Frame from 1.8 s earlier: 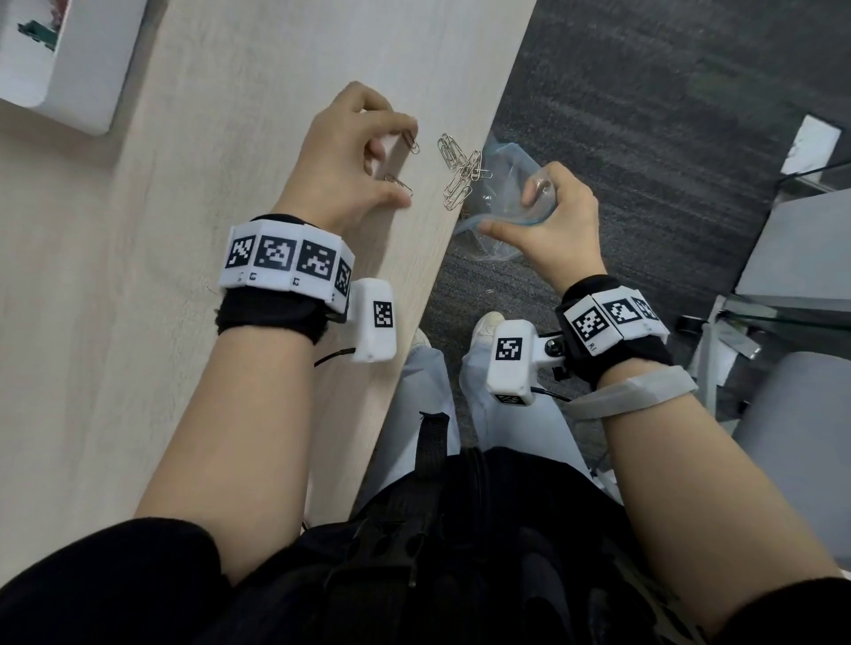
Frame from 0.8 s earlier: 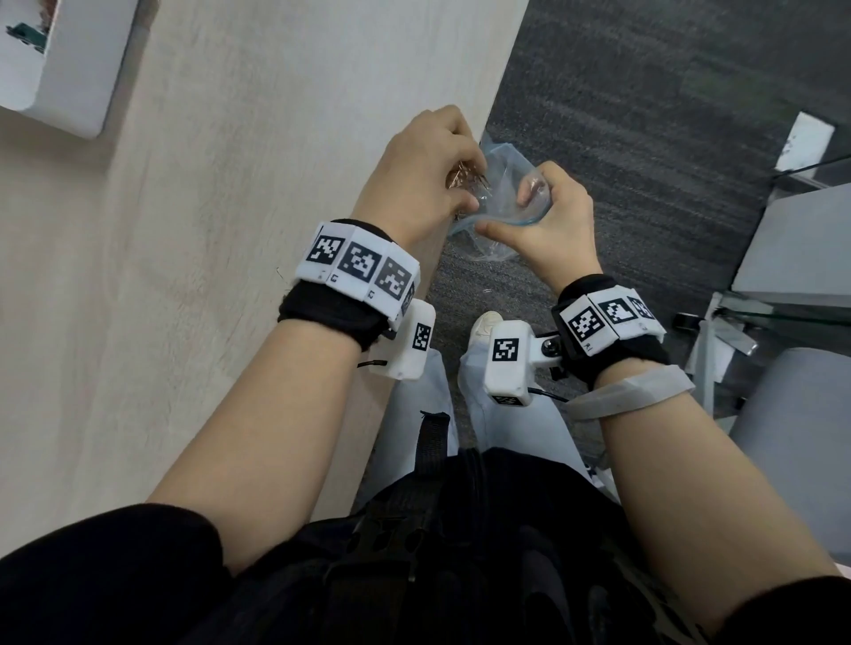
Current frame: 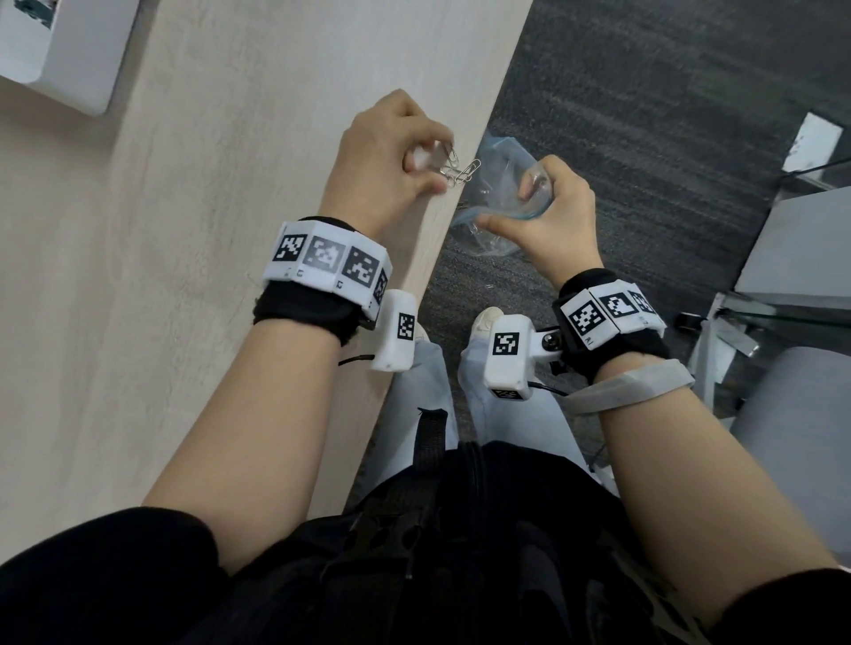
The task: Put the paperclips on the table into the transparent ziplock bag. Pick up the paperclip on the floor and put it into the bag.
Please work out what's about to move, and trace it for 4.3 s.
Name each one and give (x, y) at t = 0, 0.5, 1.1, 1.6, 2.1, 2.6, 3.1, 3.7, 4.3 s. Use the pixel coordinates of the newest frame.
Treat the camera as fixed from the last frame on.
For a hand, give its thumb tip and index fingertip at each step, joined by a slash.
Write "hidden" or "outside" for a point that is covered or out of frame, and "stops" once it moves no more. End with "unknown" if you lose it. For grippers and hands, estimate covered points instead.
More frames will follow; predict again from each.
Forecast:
clear ziplock bag with blue seal: (503, 192) (508, 195) (524, 221) (596, 300) (556, 318) (536, 305) (524, 295) (515, 291) (509, 293)
bunch of silver paperclips: (457, 166) (494, 244) (516, 273) (589, 349) (556, 336) (532, 330) (522, 316) (515, 312) (511, 313)
left hand: (452, 182)/(451, 139) (486, 192)/(492, 172) (494, 226)/(499, 213) (561, 316)/(566, 317) (506, 330)/(513, 316) (435, 306)/(438, 303) (428, 290)/(432, 294) (429, 285)/(425, 287) (460, 288)/(461, 280)
right hand: (475, 215)/(532, 200) (478, 221)/(532, 202) (501, 251)/(562, 243) (598, 320)/(632, 324) (593, 326)/(584, 328) (565, 315)/(558, 312) (554, 298)/(545, 301) (542, 288)/(536, 295) (531, 285)/(527, 297)

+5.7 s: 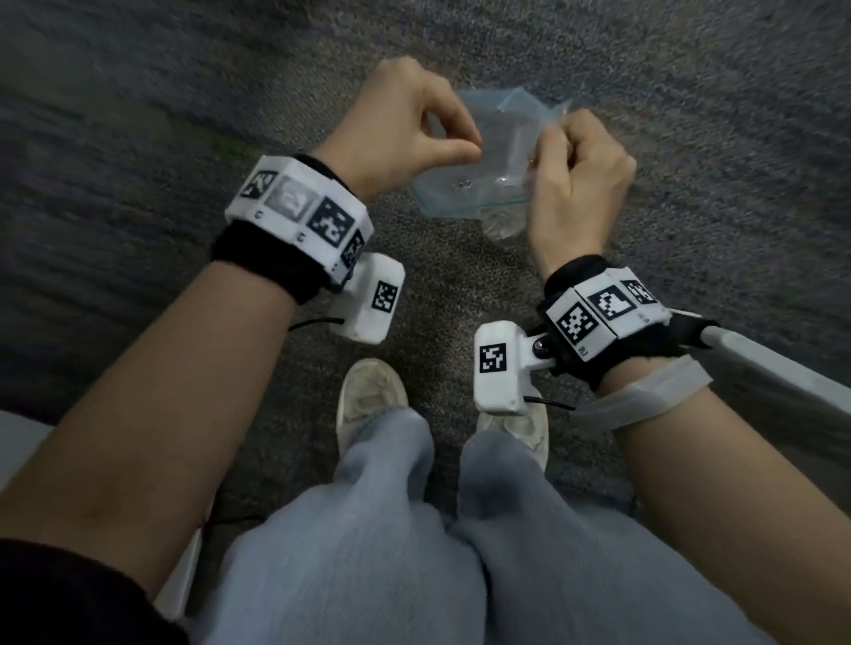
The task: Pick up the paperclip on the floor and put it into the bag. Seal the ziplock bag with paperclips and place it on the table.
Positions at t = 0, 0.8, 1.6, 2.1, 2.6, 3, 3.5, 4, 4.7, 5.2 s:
clear ziplock bag with blue seal: (492, 160) (512, 35) hidden hidden hidden hidden hidden hidden hidden hidden
bunch of silver paperclips: (501, 218) (541, 123) hidden hidden hidden hidden hidden hidden hidden hidden
left hand: (483, 150)/(480, 140) (288, 41)/outside unknown
right hand: (556, 130)/(536, 159) outside unknown

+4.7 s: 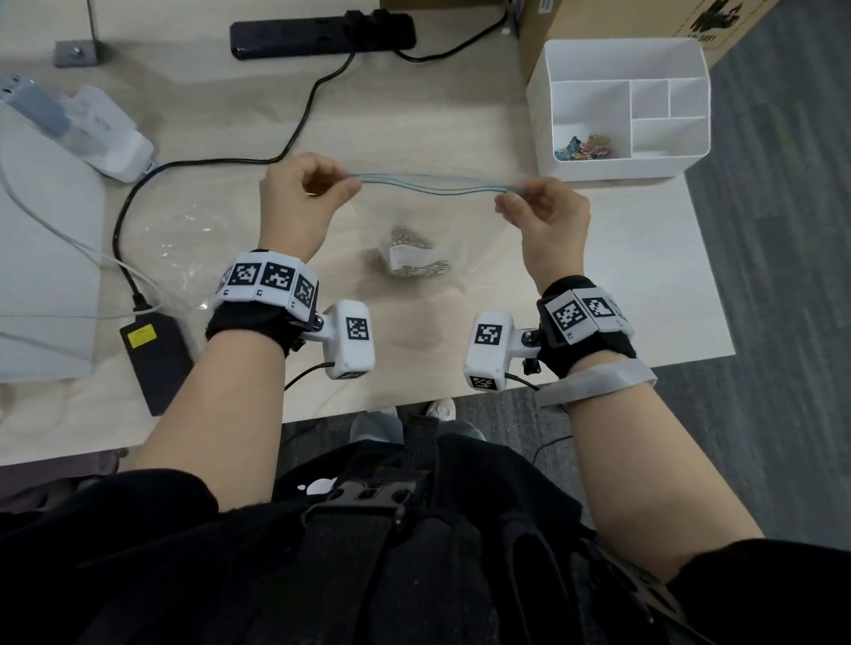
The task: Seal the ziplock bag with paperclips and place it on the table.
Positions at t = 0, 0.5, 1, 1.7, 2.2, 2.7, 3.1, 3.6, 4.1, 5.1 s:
clear ziplock bag with blue seal: (425, 222) (424, 222) (423, 230) (429, 231) (434, 234) (435, 238) (435, 242) (442, 245) (437, 240) (467, 222)
bunch of silver paperclips: (414, 254) (411, 253) (412, 255) (411, 255) (415, 257) (419, 258) (420, 262) (422, 262) (417, 258) (452, 252)
left hand: (362, 181)/(352, 172) (355, 184)/(350, 181) (361, 191)/(364, 188) (413, 203)/(400, 194) (427, 205)/(417, 194) (441, 204)/(436, 199) (456, 216)/(452, 208) (460, 217)/(456, 214) (459, 214)/(435, 198) (453, 164)/(432, 163)
right hand: (502, 198)/(507, 193) (498, 199)/(502, 191) (496, 208)/(502, 201) (490, 206)/(490, 202) (488, 211)/(487, 208) (475, 209)/(476, 205) (458, 214)/(455, 210) (473, 218)/(479, 211) (486, 217)/(497, 215) (563, 179)/(583, 160)

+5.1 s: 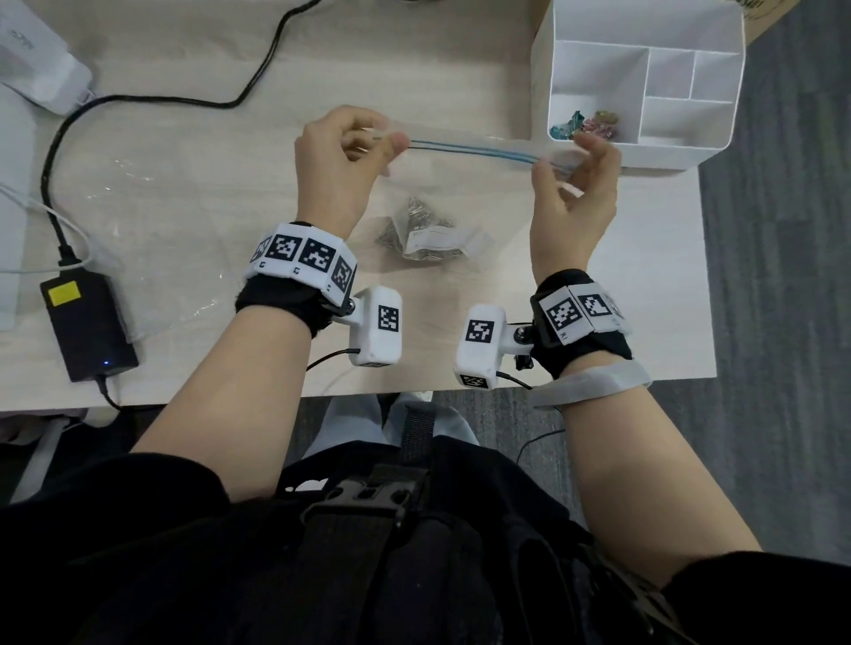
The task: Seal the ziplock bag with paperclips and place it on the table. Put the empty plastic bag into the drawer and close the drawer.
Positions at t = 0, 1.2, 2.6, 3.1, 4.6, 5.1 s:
clear ziplock bag with blue seal: (455, 197) (490, 200) stops
empty clear plastic bag: (149, 233) (149, 233) outside outside outside (65, 448)
white drawer: hidden hidden (46, 415) (74, 404) (98, 456) (98, 456)
left hand: (411, 132)/(389, 128) (172, 275)/(134, 238) (7, 425)/(30, 409) (22, 406)/(37, 414) outside (47, 480)/(70, 462)
right hand: (541, 164)/(568, 143) (192, 267)/(237, 229) (1, 382)/outside (23, 379)/outside (80, 454)/(103, 441) (111, 440)/(116, 438)

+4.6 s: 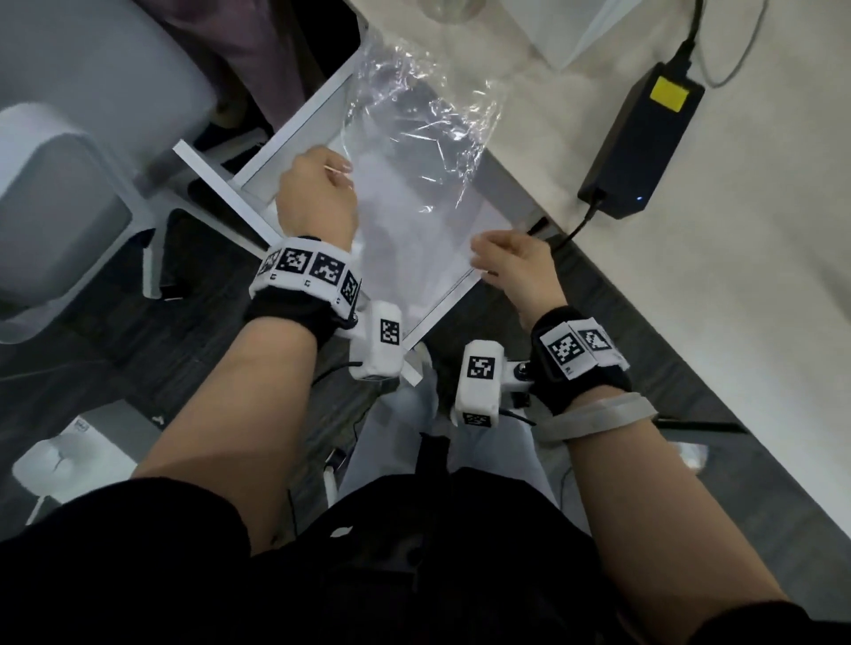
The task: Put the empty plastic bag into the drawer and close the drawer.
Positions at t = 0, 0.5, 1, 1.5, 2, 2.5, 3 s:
empty clear plastic bag: (416, 166) (433, 212) (435, 217) (437, 222) (437, 222) (437, 222) hidden
white drawer: (352, 226) (352, 226) (352, 226) (352, 226) (358, 215) (393, 182) (447, 171)
left hand: (326, 181)/(349, 166) (378, 218)/(393, 218) (379, 195)/(404, 189) (376, 209)/(370, 174) (298, 240)/(237, 233) (372, 201)/(386, 213) (465, 134)/(476, 138)
right hand: (471, 238)/(475, 240) (479, 245)/(482, 247) (462, 239)/(460, 237) (470, 246)/(467, 242) (548, 208)/(536, 196) (620, 182)/(642, 208) (616, 175)/(640, 203)

